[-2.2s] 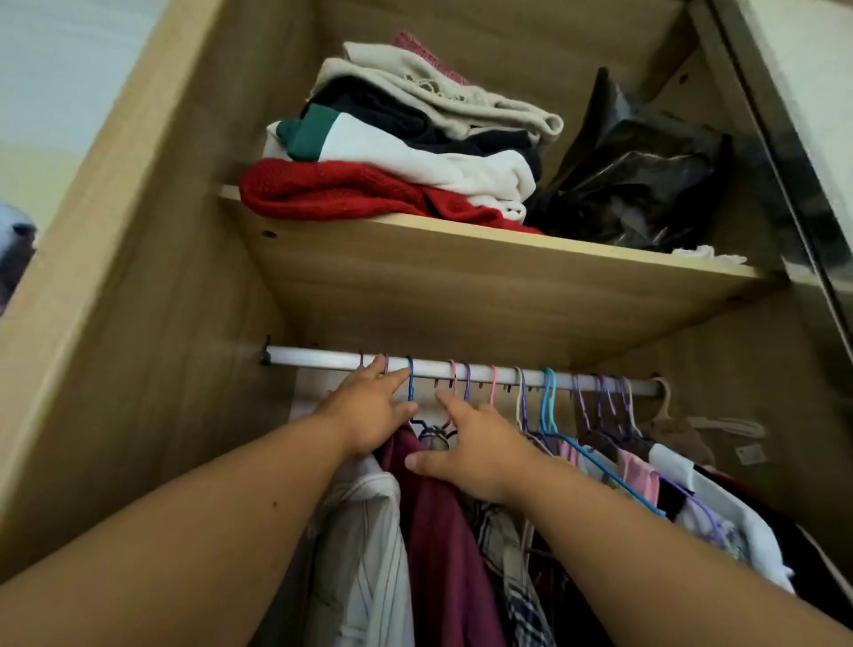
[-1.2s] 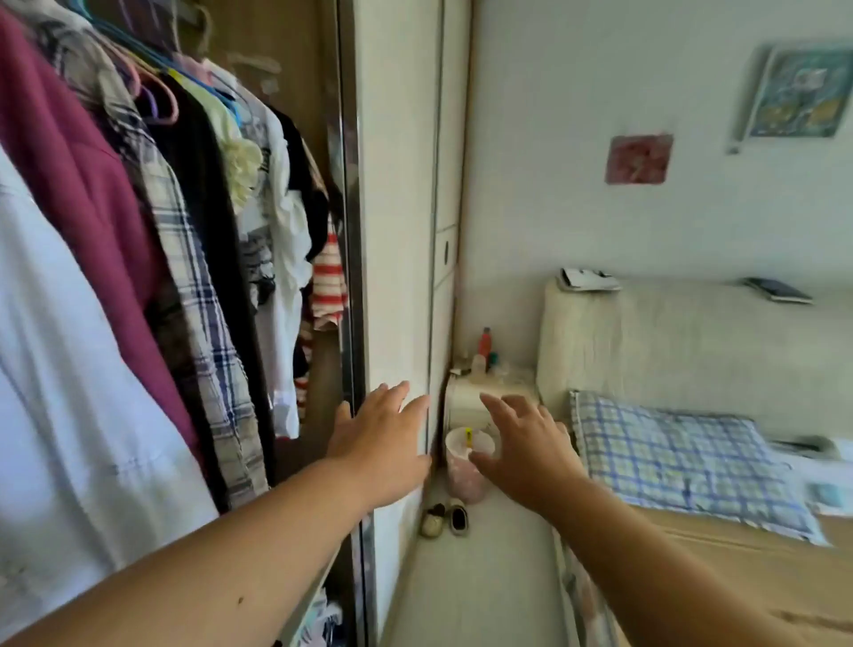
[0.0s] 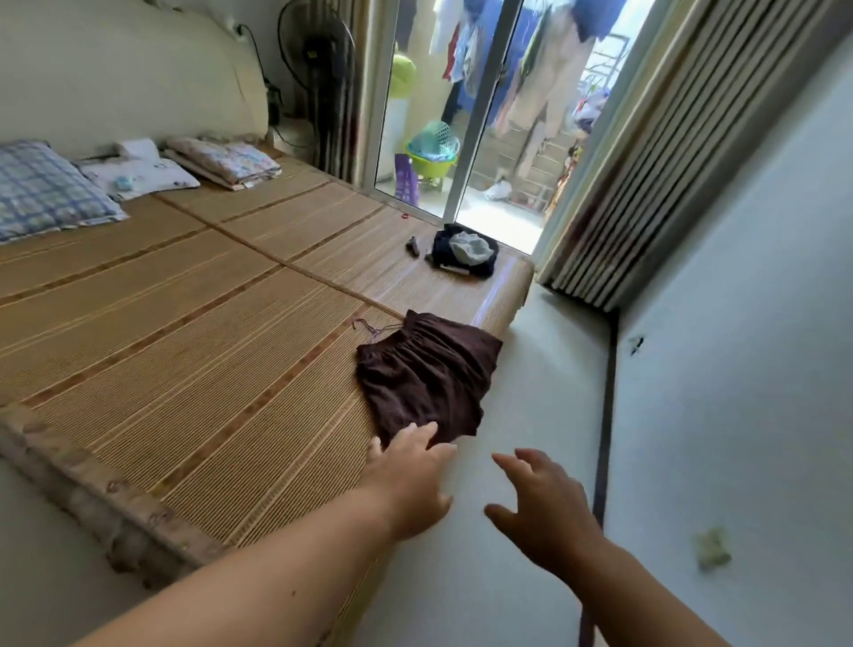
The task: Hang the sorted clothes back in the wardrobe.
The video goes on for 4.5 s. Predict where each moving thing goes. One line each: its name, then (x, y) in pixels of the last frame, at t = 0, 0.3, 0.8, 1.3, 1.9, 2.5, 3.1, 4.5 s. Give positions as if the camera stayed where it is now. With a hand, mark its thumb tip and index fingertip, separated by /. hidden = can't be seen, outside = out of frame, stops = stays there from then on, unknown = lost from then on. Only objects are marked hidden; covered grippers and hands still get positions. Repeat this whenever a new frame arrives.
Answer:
dark brown shorts on a purple hanger: (426, 374) (426, 374) (426, 374) (426, 374) (426, 374) (418, 365) (433, 318) (459, 398)
left hand: (450, 485)/(455, 434) (549, 485)/(551, 435) (525, 357)/(523, 330) (446, 295)/(435, 280) (415, 306)/(400, 304) (375, 354)/(361, 357) (391, 307)/(383, 308) (369, 408)/(367, 400)
right hand: (480, 499)/(491, 443) (580, 492)/(587, 441) (539, 361)/(538, 330) (477, 291)/(467, 275) (444, 294)/(427, 285) (409, 327)/(402, 321) (428, 278)/(423, 276) (389, 359)/(368, 365)

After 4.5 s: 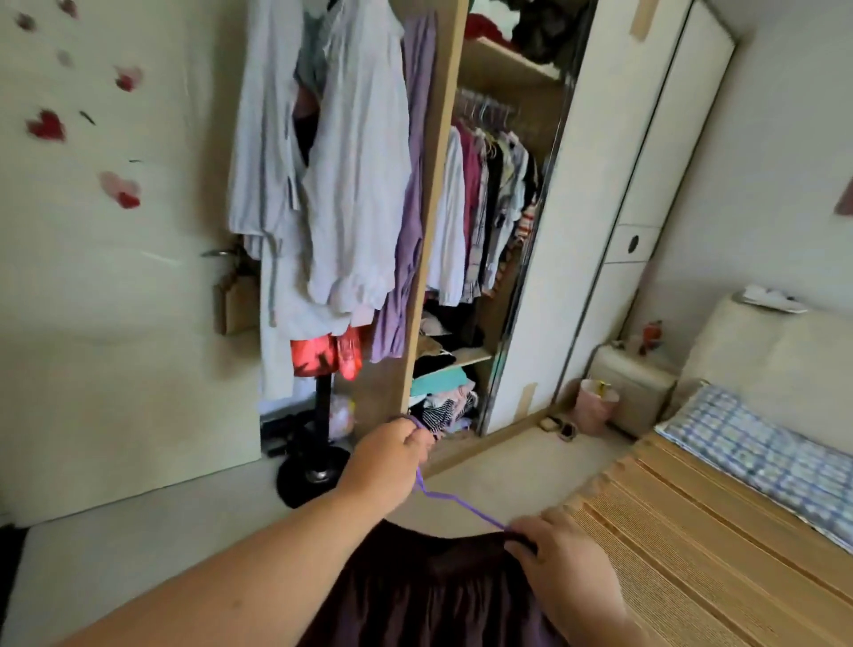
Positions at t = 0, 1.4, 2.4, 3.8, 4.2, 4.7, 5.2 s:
dark brown shorts on a purple hanger: (440, 598) (458, 282) (504, 183) (479, 136) (457, 134) (465, 148) (465, 148)
left hand: (418, 431)/(430, 447) (450, 246)/(465, 237) (472, 154)/(479, 147) (456, 72)/(462, 46) (459, 72)/(460, 63) (456, 76)/(454, 72) (462, 111)/(465, 92)
right hand: (497, 537)/(493, 520) (499, 259)/(496, 252) (525, 162)/(523, 159) (462, 105)/(457, 103) (439, 109)/(434, 108) (432, 107)/(439, 99) (475, 121)/(481, 105)

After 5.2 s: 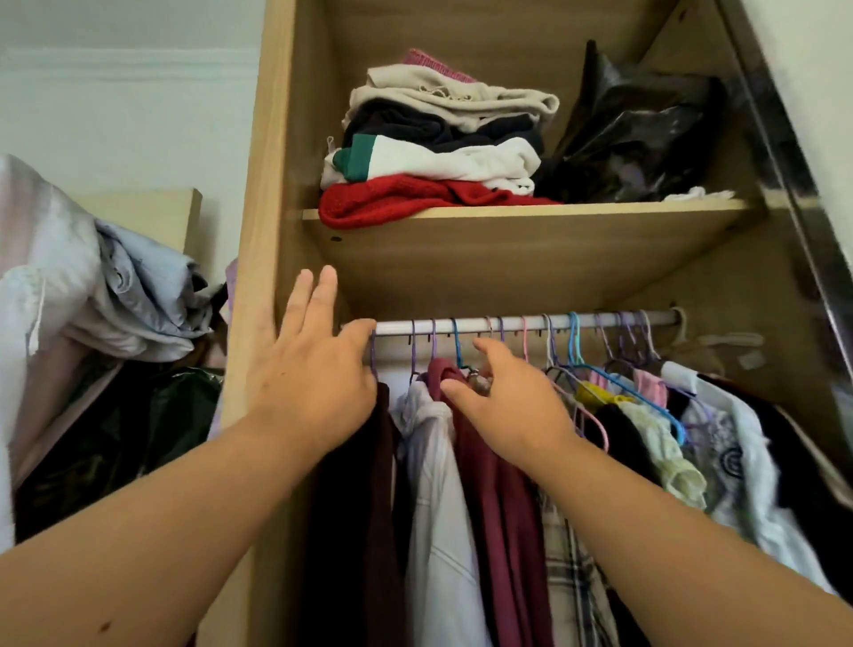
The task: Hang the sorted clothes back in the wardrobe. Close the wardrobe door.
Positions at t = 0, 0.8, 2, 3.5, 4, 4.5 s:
white sliding wardrobe door: (813, 93) (813, 93) outside (648, 318) (558, 319) (524, 318)
left hand: (369, 365)/(372, 317) outside outside (476, 435)/(439, 365) (336, 452)/(344, 374) (285, 466)/(299, 388)
right hand: (441, 377)/(472, 332) outside outside (512, 473)/(491, 411) (419, 489)/(410, 418) (372, 490)/(367, 416)

